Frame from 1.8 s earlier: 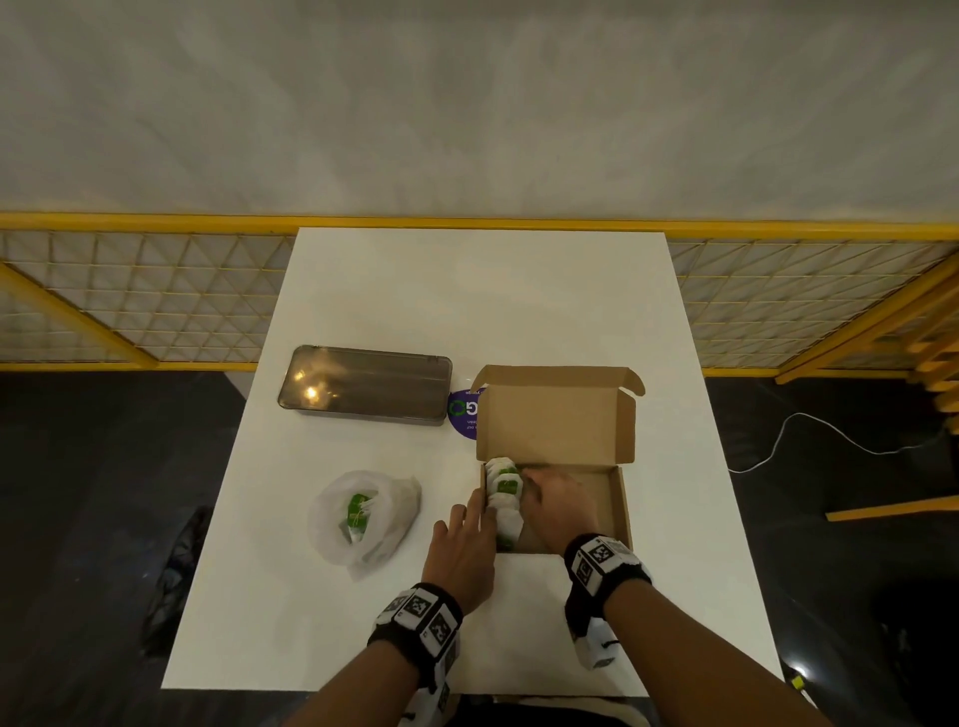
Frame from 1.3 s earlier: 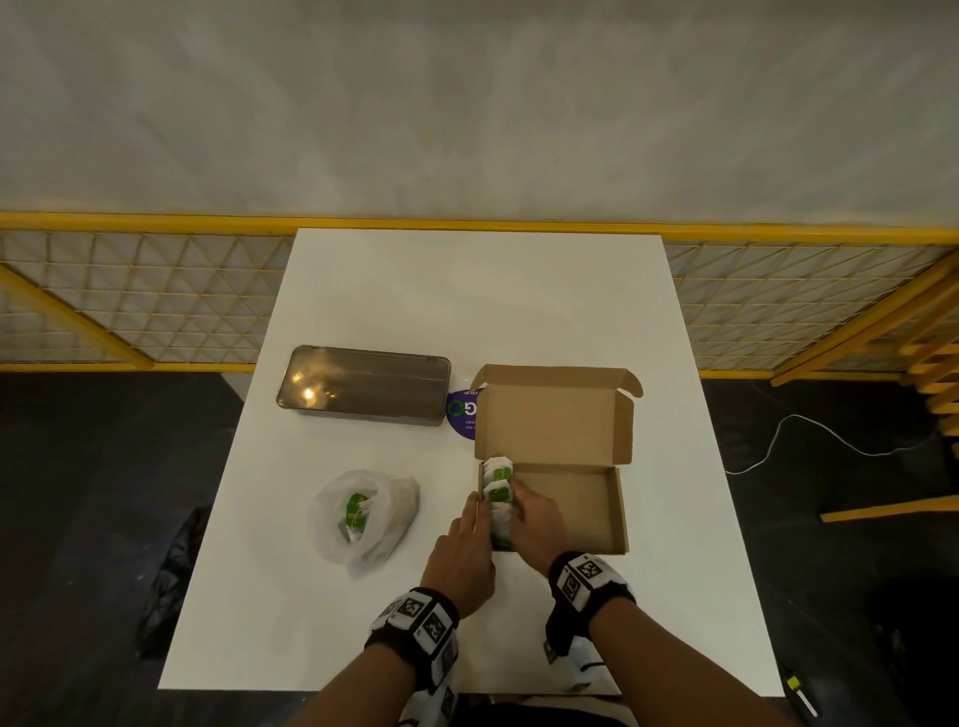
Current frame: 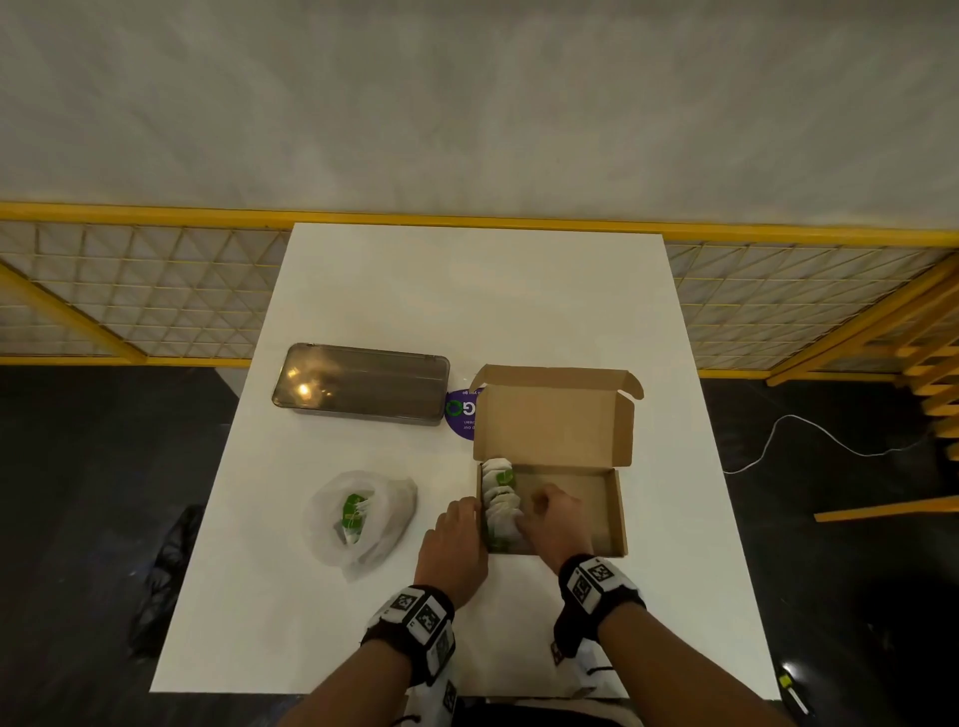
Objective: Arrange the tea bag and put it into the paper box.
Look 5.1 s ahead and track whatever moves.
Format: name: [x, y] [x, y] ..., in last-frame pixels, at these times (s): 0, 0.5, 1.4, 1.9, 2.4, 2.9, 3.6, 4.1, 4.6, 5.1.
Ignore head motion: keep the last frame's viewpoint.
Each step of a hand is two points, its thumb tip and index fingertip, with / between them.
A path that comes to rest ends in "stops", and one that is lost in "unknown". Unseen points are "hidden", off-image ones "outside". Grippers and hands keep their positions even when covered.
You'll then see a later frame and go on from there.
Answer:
white tea bag with green tag: hidden hidden hidden hidden hidden [365, 511] [443, 549] [460, 559] [465, 582] [478, 549]
white tea bag with green tag: hidden hidden hidden hidden hidden [377, 504] [443, 553] [437, 536] [411, 511] [404, 576]
left hand: [487, 531]/[483, 511] [488, 530]/[485, 514] [373, 512]/[372, 522] [359, 524]/[361, 511] [344, 519]/[348, 522] [345, 520]/[342, 494] [425, 563]/[420, 553] [414, 557]/[406, 548] [394, 533]/[385, 525] [417, 589]/[405, 567]
right hand: [517, 511]/[530, 501] [522, 512]/[526, 509] [494, 479]/[490, 478] [369, 540]/[361, 535] [380, 525]/[384, 487] [372, 513]/[360, 525] [448, 565]/[453, 555] [464, 550]/[475, 567] [467, 568]/[479, 589] [485, 543]/[485, 543]

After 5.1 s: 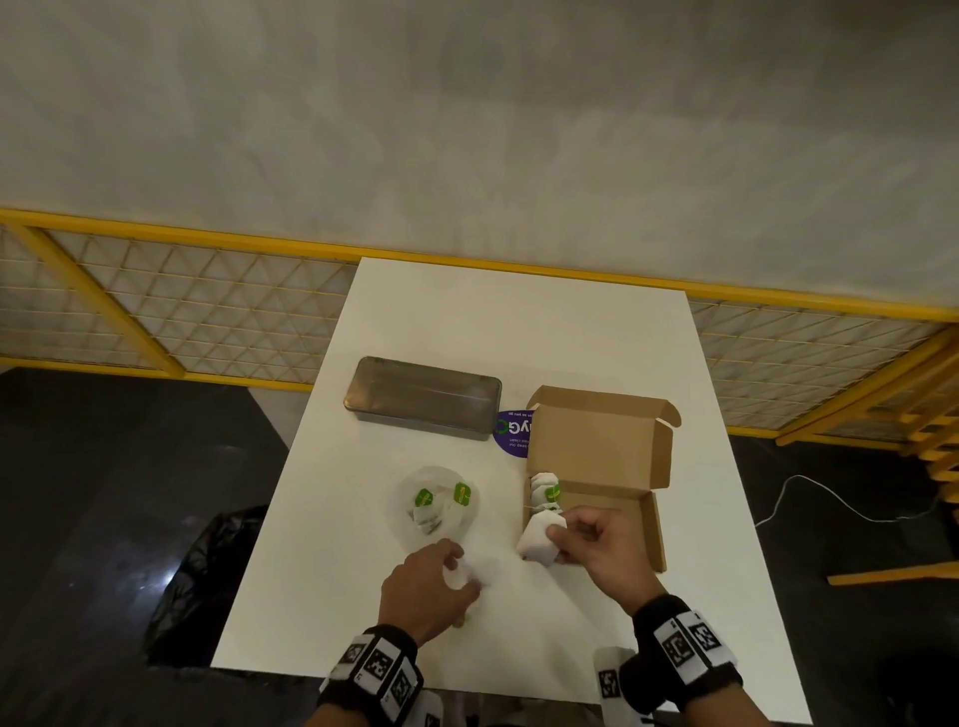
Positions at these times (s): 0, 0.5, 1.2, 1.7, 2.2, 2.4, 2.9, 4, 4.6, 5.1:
white tea bag with green tag: [541, 538] [529, 538] [548, 512] [503, 464] [559, 510] [564, 522] [572, 528] [580, 489] stops
white tea bag with green tag: [456, 574] [469, 574] [488, 573] stops
left hand: [481, 574]/[468, 556] [520, 529]/[530, 528] [535, 504]/[547, 499] [495, 463]/[498, 453] [536, 507]/[547, 496] [542, 515]/[557, 508] [555, 515]/[567, 517] [505, 558]/[509, 548] [497, 566]/[500, 559] [443, 599]/[431, 580]
right hand: [548, 533]/[548, 533] [544, 530]/[539, 535] [517, 539]/[519, 510] [537, 549]/[530, 555] [570, 524]/[558, 513] [571, 525]/[549, 505] [562, 517]/[571, 494] [580, 488]/[582, 492] [581, 486]/[591, 488] [601, 493]/[606, 500]

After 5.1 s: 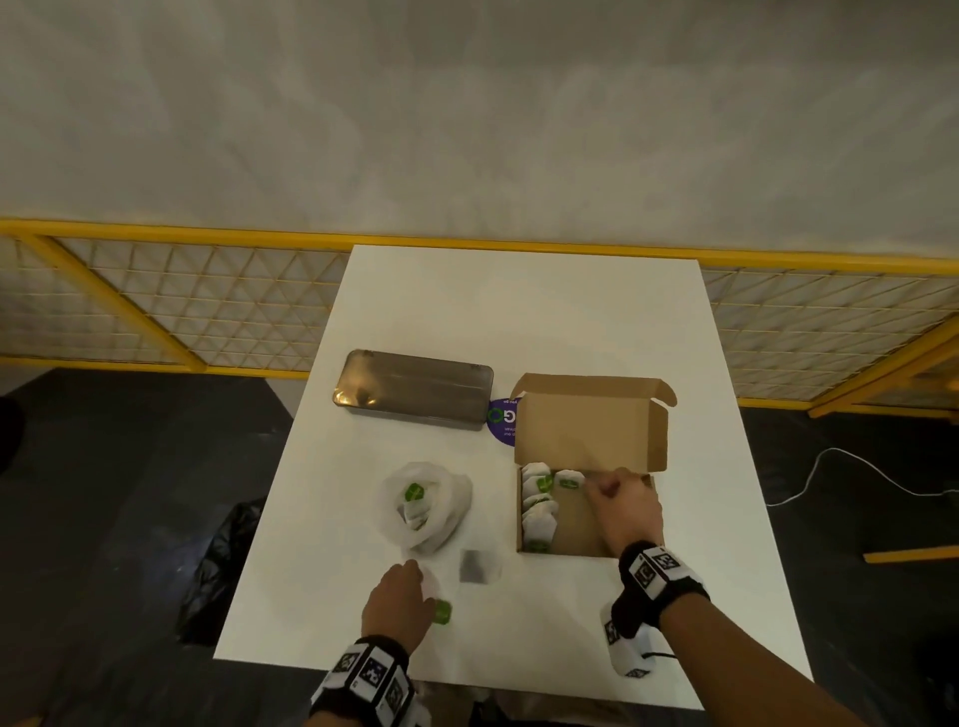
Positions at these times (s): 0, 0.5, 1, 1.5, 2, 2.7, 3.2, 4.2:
white tea bag with green tag: [478, 567] [481, 555] [474, 572] [456, 519] [442, 505] [444, 508] [481, 569] [489, 529]
left hand: [433, 593]/[422, 574] [480, 588]/[477, 549] [472, 571]/[473, 576] [446, 529]/[469, 532] [445, 510]/[460, 519] [441, 507]/[452, 513] [478, 558]/[473, 577] [483, 519]/[490, 530]
right hand: [595, 484]/[601, 491] [511, 577]/[524, 574] [503, 601]/[513, 565] [457, 559]/[465, 526] [470, 543]/[472, 552] [482, 552]/[493, 546] [498, 523]/[493, 502] [504, 519]/[500, 505]

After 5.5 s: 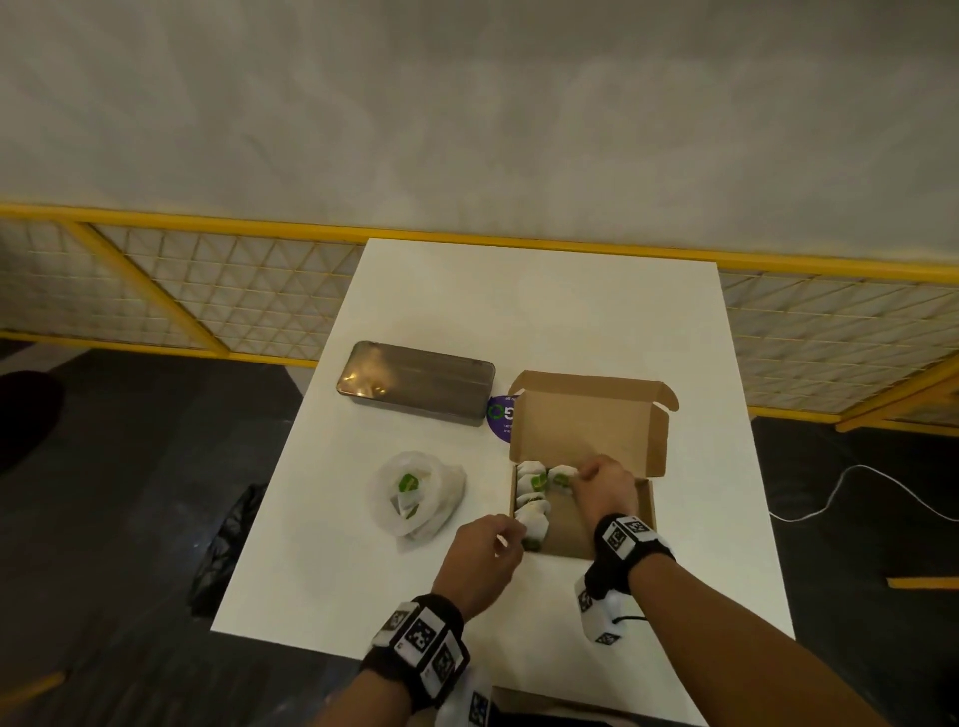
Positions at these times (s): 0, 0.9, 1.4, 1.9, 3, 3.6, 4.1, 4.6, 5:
white tea bag with green tag: hidden hidden hidden [420, 466] [440, 473] [457, 468] [449, 451] [427, 433] [411, 417]
white tea bag with green tag: hidden hidden hidden [431, 532] hidden [449, 547] [440, 527] [462, 543] [481, 556]
translucent white plastic bag: [417, 498] [430, 498] [415, 490] [385, 508] stops
left hand: [520, 536]/[526, 529] [420, 500]/[425, 492] [414, 486]/[403, 495] [403, 483]/[416, 481] [435, 486]/[437, 486] [439, 474]/[450, 480] [431, 445]/[443, 452] [411, 437]/[421, 442] [394, 419]/[409, 423]
right hand: [578, 478]/[579, 477] [575, 487]/[573, 499] [567, 479]/[563, 497] [438, 492]/[442, 472] [479, 539]/[474, 525] [464, 518]/[475, 475] [470, 530]/[462, 509] [487, 529]/[490, 516] [481, 541]/[485, 525]

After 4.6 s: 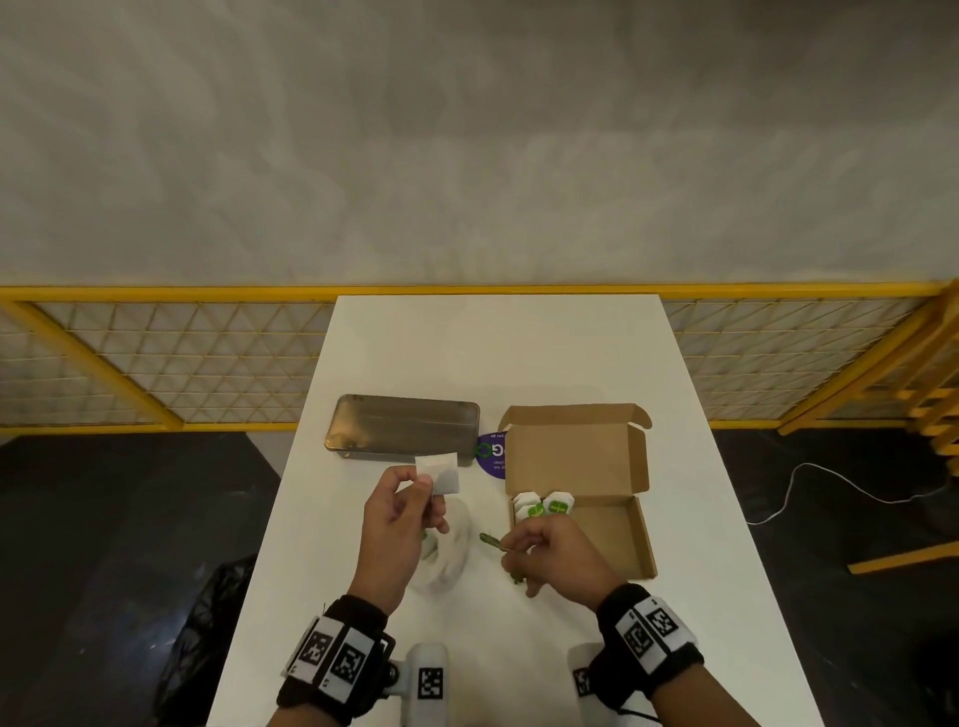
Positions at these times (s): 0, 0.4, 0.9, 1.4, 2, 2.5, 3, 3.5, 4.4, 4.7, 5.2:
white tea bag with green tag: [437, 474] [423, 460] [403, 468] [460, 485] [529, 605] [537, 544] [487, 582] [522, 583] [508, 582] [551, 561] [536, 567]
white tea bag with green tag: [479, 579] [501, 589] hidden hidden hidden [568, 536] [589, 556] [574, 534] [582, 543] hidden hidden
left hand: [423, 479]/[432, 483] [408, 463]/[422, 465] [395, 475]/[400, 470] [479, 525]/[447, 466] [494, 498]/[491, 502] [560, 537]/[548, 488] [521, 506]/[515, 517] [518, 469]/[524, 483] [524, 449]/[520, 466] [528, 451]/[535, 459] [537, 453]/[541, 462]
right hand: [501, 562]/[502, 549] [499, 574]/[499, 558] [524, 541]/[519, 543] [532, 517]/[531, 525] [562, 486]/[562, 494] [551, 487]/[547, 494] [562, 503]/[562, 494] [558, 493]/[563, 502] [553, 474]/[557, 485] [572, 445]/[558, 440] [585, 436]/[582, 421]

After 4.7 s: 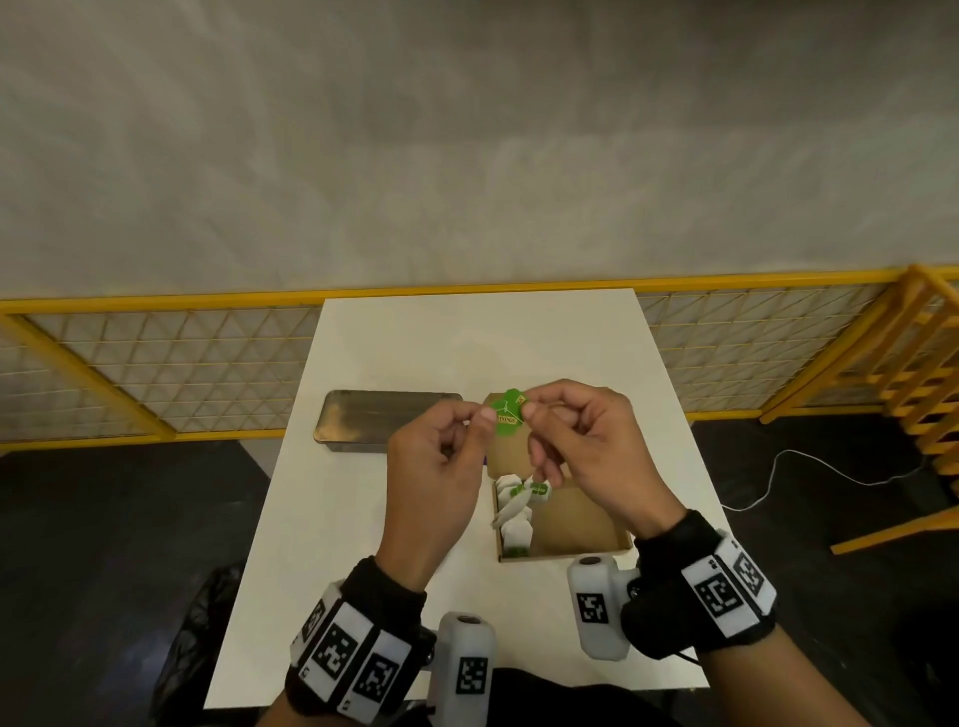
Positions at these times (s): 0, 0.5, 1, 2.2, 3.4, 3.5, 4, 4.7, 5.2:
white tea bag with green tag: [511, 507] [497, 511] [481, 515] hidden hidden hidden [487, 530] [471, 539] [454, 528]
white tea bag with green tag: hidden hidden hidden [564, 466] [570, 475] [557, 482] [548, 488] [538, 495] [558, 532]
left hand: [487, 409]/[495, 417] [496, 411]/[500, 419] [477, 399]/[479, 415] [475, 402]/[475, 376] [464, 461]/[468, 462] [468, 483]/[473, 484] [523, 538]/[513, 515] [479, 519]/[483, 529] [454, 492]/[465, 486]
right hand: [529, 405]/[517, 403] [538, 394]/[534, 380] [536, 409]/[542, 377] [530, 411]/[536, 419] [557, 416]/[539, 413] [545, 425]/[528, 422] [500, 477]/[480, 465] [547, 483]/[545, 483] [556, 511]/[549, 510]

